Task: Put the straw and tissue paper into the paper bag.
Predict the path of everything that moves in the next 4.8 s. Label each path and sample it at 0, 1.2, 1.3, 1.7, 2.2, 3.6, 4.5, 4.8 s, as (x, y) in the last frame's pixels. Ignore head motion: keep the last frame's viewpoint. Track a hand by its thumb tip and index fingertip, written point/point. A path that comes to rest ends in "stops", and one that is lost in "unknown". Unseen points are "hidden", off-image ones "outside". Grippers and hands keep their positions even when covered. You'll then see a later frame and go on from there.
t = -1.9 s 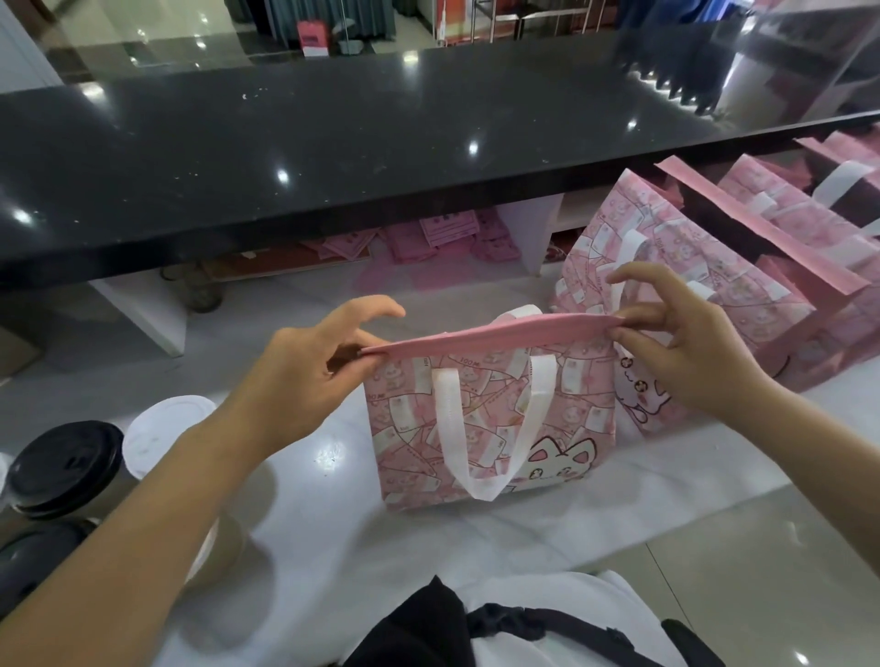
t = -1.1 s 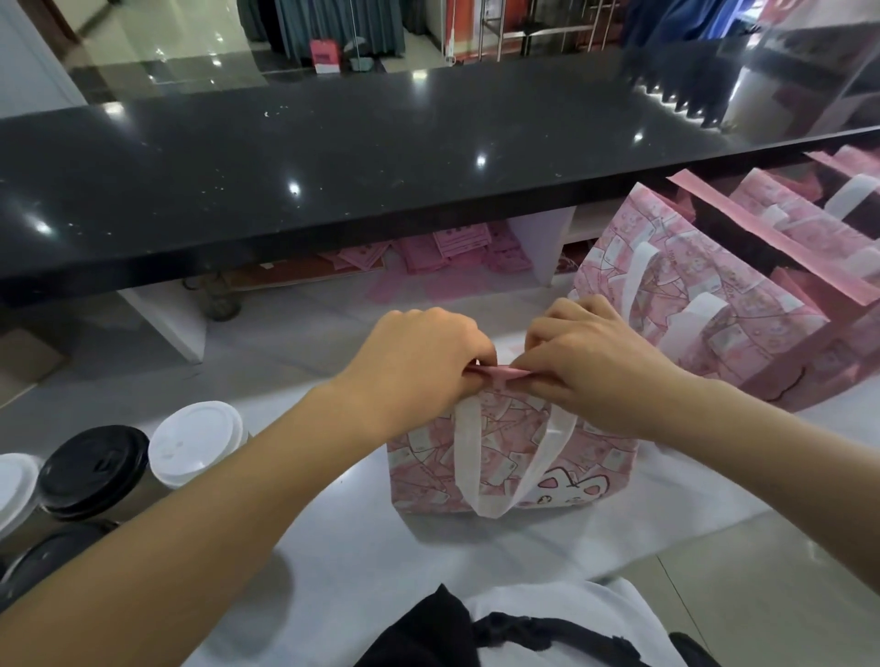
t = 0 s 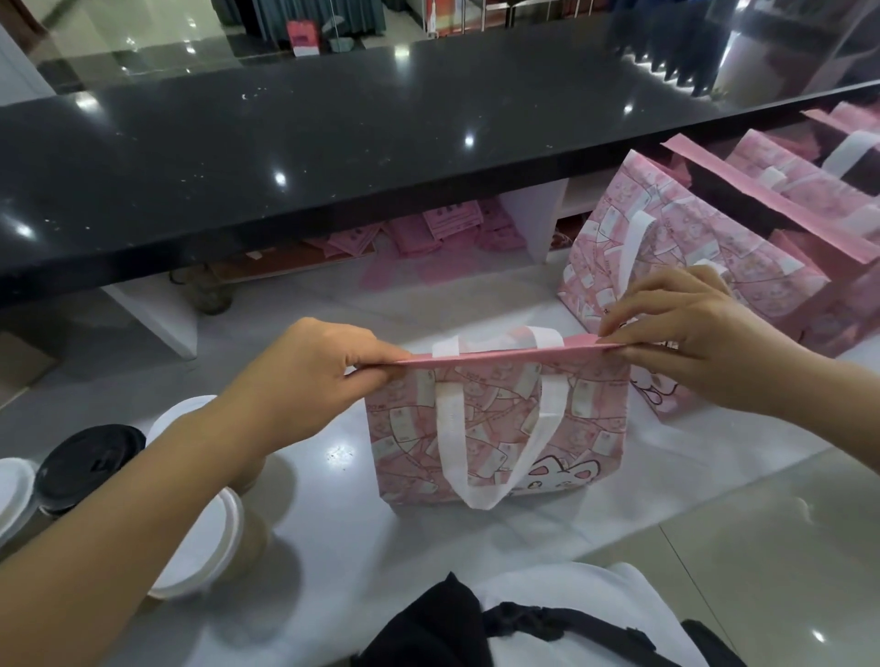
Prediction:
pink cat-print bag with white handles: (498, 419) (503, 426) (501, 426) (505, 427) (502, 418) (494, 435) (512, 439) (522, 429)
left hand: (393, 368)/(421, 355) (420, 360)/(440, 347) (395, 364)/(417, 352) (383, 358)/(399, 332) (358, 469)/(370, 458) (452, 548)/(401, 496) (455, 521)/(407, 472) (475, 521)/(427, 463)
right hand: (613, 350)/(601, 350) (596, 356)/(592, 354) (621, 358)/(616, 351) (637, 365)/(637, 340) (624, 476)/(614, 460) (572, 506)/(586, 509) (572, 502)/(576, 428) (578, 483)/(558, 434)

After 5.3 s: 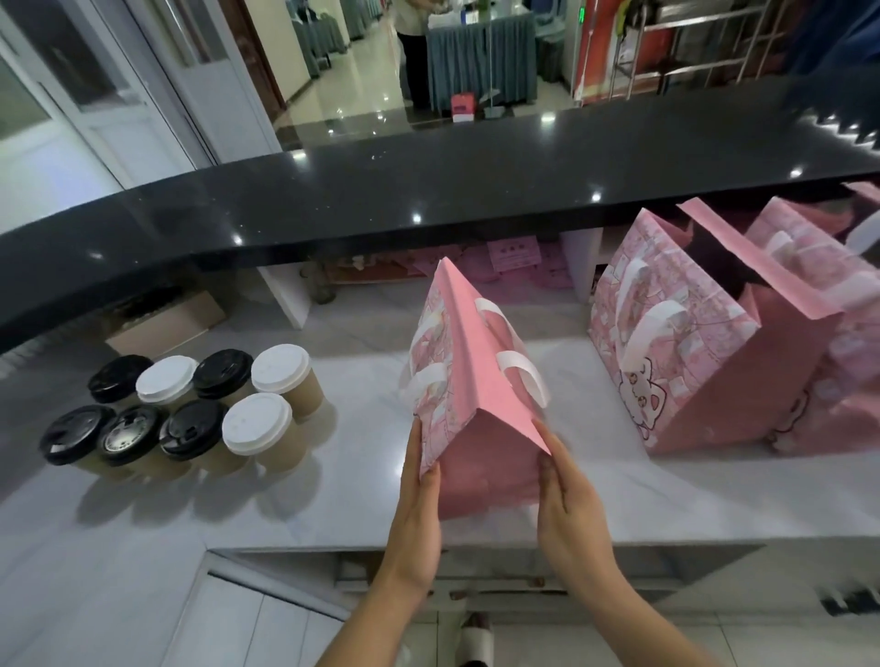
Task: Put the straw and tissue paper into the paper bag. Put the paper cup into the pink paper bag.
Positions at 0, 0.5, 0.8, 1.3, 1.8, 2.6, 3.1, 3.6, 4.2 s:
pink cat-print bag with white handles: (476, 399) (480, 288) (468, 200) (465, 152) (473, 141) (478, 110) stops
pink cat-print bag with white handles: (704, 337) (704, 337) (704, 337) (704, 337) (704, 337) (704, 337) (704, 337) (690, 337) (664, 338)
left hand: (439, 456)/(424, 413) (427, 375)/(400, 318) (413, 257)/(393, 203) (421, 185)/(401, 127) (429, 227)/(425, 163) (455, 189)/(441, 129) (486, 227)/(473, 151) (682, 239)/(650, 195) (597, 251)/(616, 238)
right hand: (545, 460)/(531, 416) (567, 375)/(553, 323) (548, 261)/(535, 218) (495, 170)/(526, 134) (481, 242)/(507, 162) (480, 188)/(509, 127) (570, 229)/(596, 182) (805, 323)/(827, 282) (791, 310)/(770, 278)

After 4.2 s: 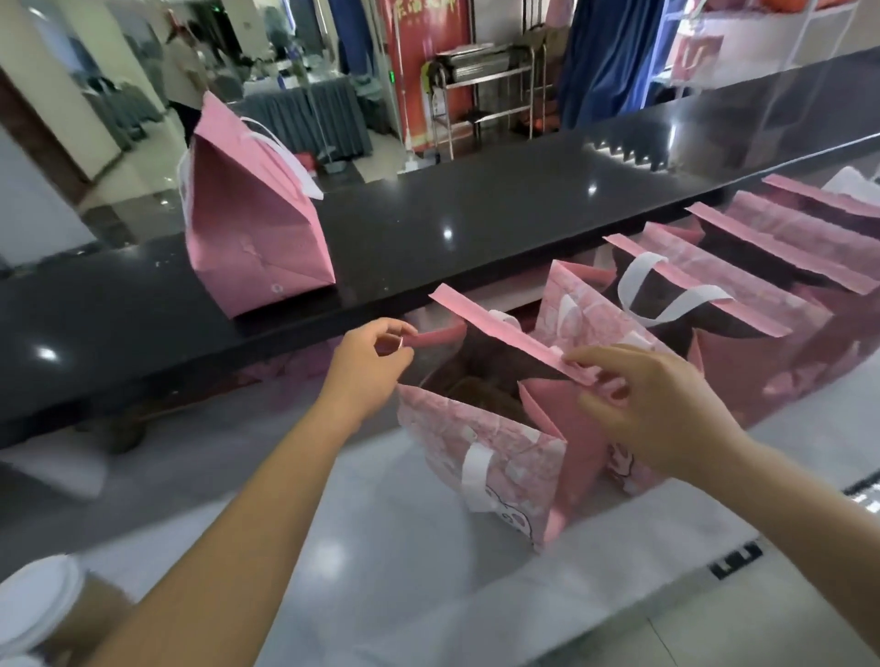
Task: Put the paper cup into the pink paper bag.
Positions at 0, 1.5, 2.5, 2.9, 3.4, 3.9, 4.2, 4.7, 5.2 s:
pink cat-print bag with white handles: (498, 419) (350, 507) stops
left hand: (406, 352)/(420, 336) (141, 642)/(95, 588) unknown
right hand: (584, 391)/(559, 361) (318, 498)/(279, 439) unknown

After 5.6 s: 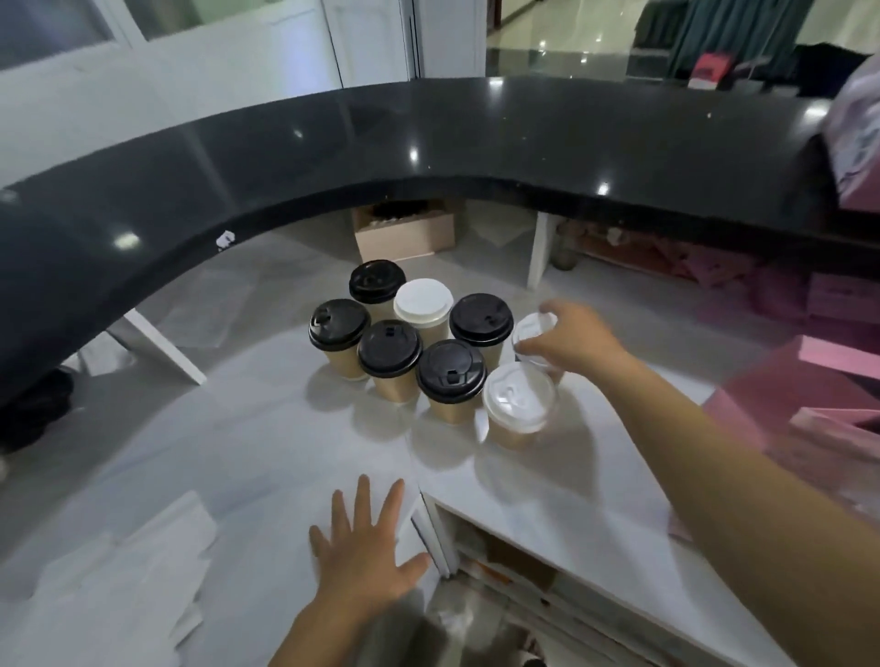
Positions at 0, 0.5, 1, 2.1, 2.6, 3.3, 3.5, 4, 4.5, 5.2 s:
pink cat-print bag with white handles: (804, 433) (804, 433) (804, 433) outside outside outside outside (855, 496) stops
brown paper cup with white lid: (540, 344) (666, 241) outside (856, 445) (810, 435) (788, 463) (789, 466) outside stops
brown paper cup with white lid: (518, 403) (518, 403) (518, 403) (518, 403) (518, 403) (518, 403) (518, 403) (518, 403) (518, 403) (535, 385)
left hand: (426, 547)/(398, 476) (497, 460)/(503, 436) (854, 397)/outside (871, 496)/outside (864, 503)/outside (873, 495)/outside (879, 496)/outside (876, 425)/outside (543, 411)/(507, 332) (485, 418)/(484, 364)
right hand: (509, 347)/(537, 308) (645, 266)/(674, 179) outside (852, 466)/(816, 380) (810, 444)/(776, 372) (789, 477)/(758, 417) (791, 486)/(757, 420) outside (587, 424)/(591, 354) (522, 401)/(537, 331)

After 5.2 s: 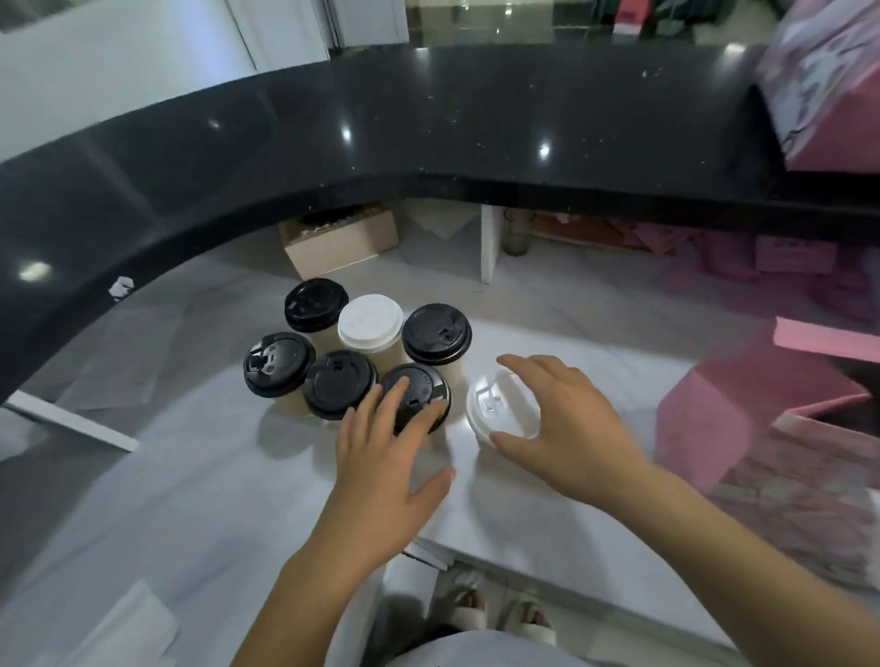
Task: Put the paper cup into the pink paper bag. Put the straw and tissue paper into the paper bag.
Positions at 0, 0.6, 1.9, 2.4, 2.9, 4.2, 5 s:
pink cat-print bag with white handles: (784, 454) (784, 454) outside outside outside outside hidden
brown paper cup with white lid: (503, 410) outside outside outside outside outside hidden
left hand: (453, 465)/(445, 396) (777, 395)/(843, 358) outside outside outside (630, 545)/(512, 429) outside
right hand: (491, 435)/(497, 351) outside outside outside outside/(877, 430) (730, 473)/(662, 380) outside/(250, 655)

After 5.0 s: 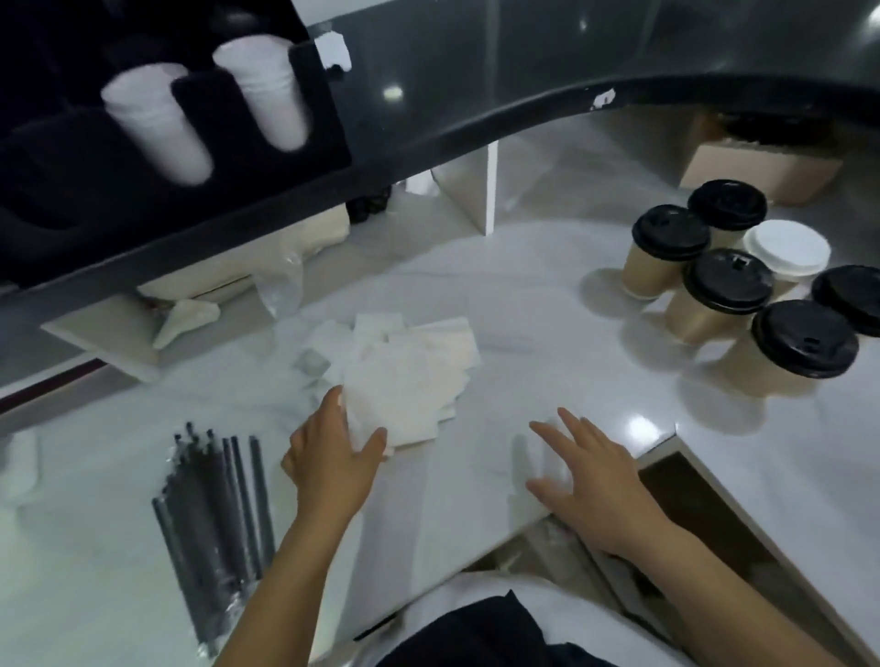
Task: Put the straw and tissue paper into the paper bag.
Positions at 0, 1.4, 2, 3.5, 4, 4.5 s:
white tissue sheet: (388, 396) (413, 365) (580, 308) (617, 298) (587, 237) (574, 251)
white tissue sheet: hidden (390, 358) (413, 371) (405, 352) (530, 345) (530, 352)
left hand: (381, 428)/(337, 388) (399, 426)/(398, 384) (403, 371)/(386, 344) (367, 330)/(384, 317) (514, 320)/(522, 306) (511, 330)/(516, 312)
right hand: (528, 475)/(533, 415) (465, 377)/(461, 383) (572, 354)/(572, 347) (598, 348)/(598, 341) (554, 293)/(545, 294) (557, 295)/(538, 303)

